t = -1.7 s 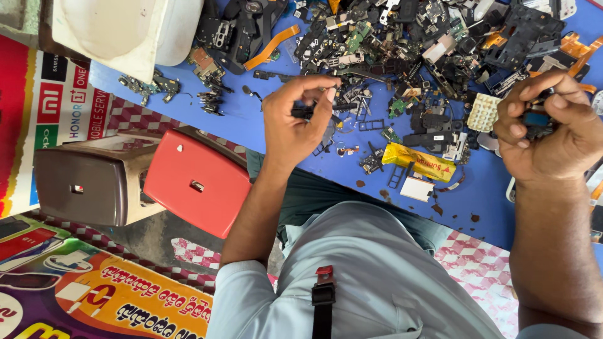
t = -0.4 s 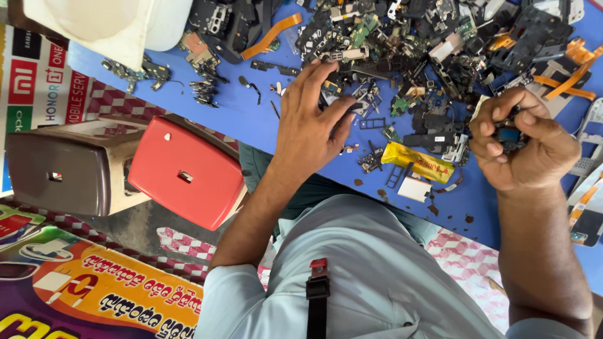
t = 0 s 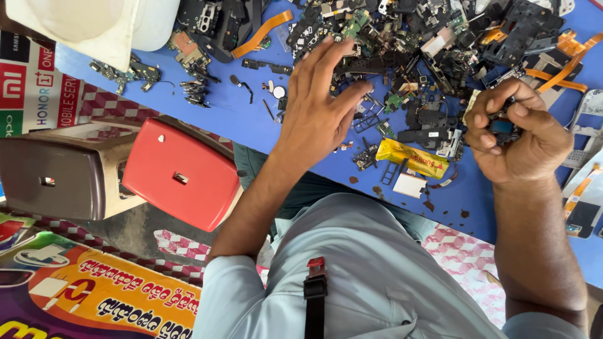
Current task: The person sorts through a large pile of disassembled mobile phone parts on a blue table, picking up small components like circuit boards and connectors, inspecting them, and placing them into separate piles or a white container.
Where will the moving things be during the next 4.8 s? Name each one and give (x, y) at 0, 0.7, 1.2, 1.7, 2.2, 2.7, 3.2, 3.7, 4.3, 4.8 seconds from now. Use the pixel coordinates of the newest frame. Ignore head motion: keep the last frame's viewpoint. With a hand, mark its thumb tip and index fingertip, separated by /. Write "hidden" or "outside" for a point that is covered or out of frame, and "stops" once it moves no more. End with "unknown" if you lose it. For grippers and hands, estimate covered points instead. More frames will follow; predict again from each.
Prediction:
handful of small phone components: (503, 126) (503, 127) (503, 128) (503, 128) (504, 130) (496, 125) (506, 118) (504, 115) (514, 109) (515, 111)
small thin metal strip: hidden hidden hidden hidden hidden (329, 89) (215, 94) (204, 98) (236, 105) (238, 88)
left hand: (357, 103)/(364, 90) (349, 105)/(359, 101) (345, 109)/(352, 108) (358, 114)/(355, 97) (362, 106)/(361, 93) (326, 101)/(323, 84) (215, 94)/(203, 89) (201, 102)/(194, 88) (228, 108)/(218, 109) (238, 104)/(219, 102)
right hand: (519, 112)/(501, 119) (519, 115)/(501, 121) (519, 114)/(500, 120) (518, 114)/(499, 116) (521, 116)/(500, 120) (511, 109)/(493, 116) (522, 103)/(506, 113) (515, 100)/(502, 114) (524, 95)/(514, 109) (524, 96)/(515, 109)

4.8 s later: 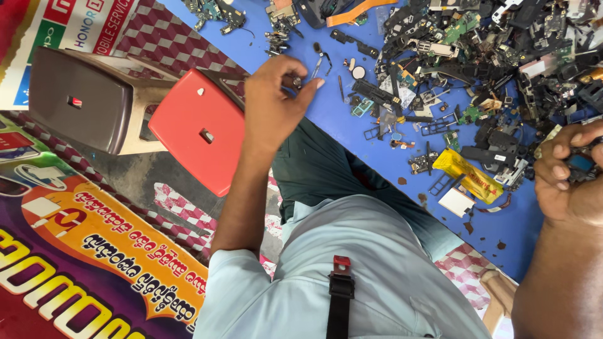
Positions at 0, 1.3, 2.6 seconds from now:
left hand: (317, 82)/(301, 75) (355, 114)/(351, 95) (409, 152)/(410, 140)
right hand: (598, 153)/(582, 163) (595, 162)/(576, 170) (589, 162)/(572, 166)

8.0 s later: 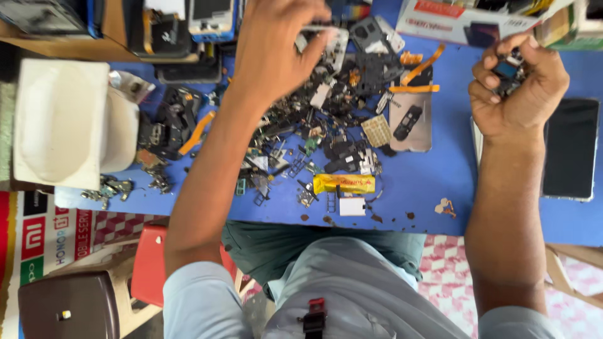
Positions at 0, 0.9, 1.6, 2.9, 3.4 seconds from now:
handful of small phone components: (508, 73) (577, 124) (579, 222) (480, 164) (492, 158)
phone display panel with orange flex cable: (477, 141) (477, 141) (491, 161) (400, 72) (431, 85)
left hand: (322, 40)/(313, 25) (352, 187)/(359, 173) (458, 176)/(516, 154) (407, 34)/(405, 38) (441, 48)/(441, 47)
right hand: (530, 47)/(512, 62) outside outside/(595, 209) (468, 152)/(479, 147) (535, 164)/(516, 153)

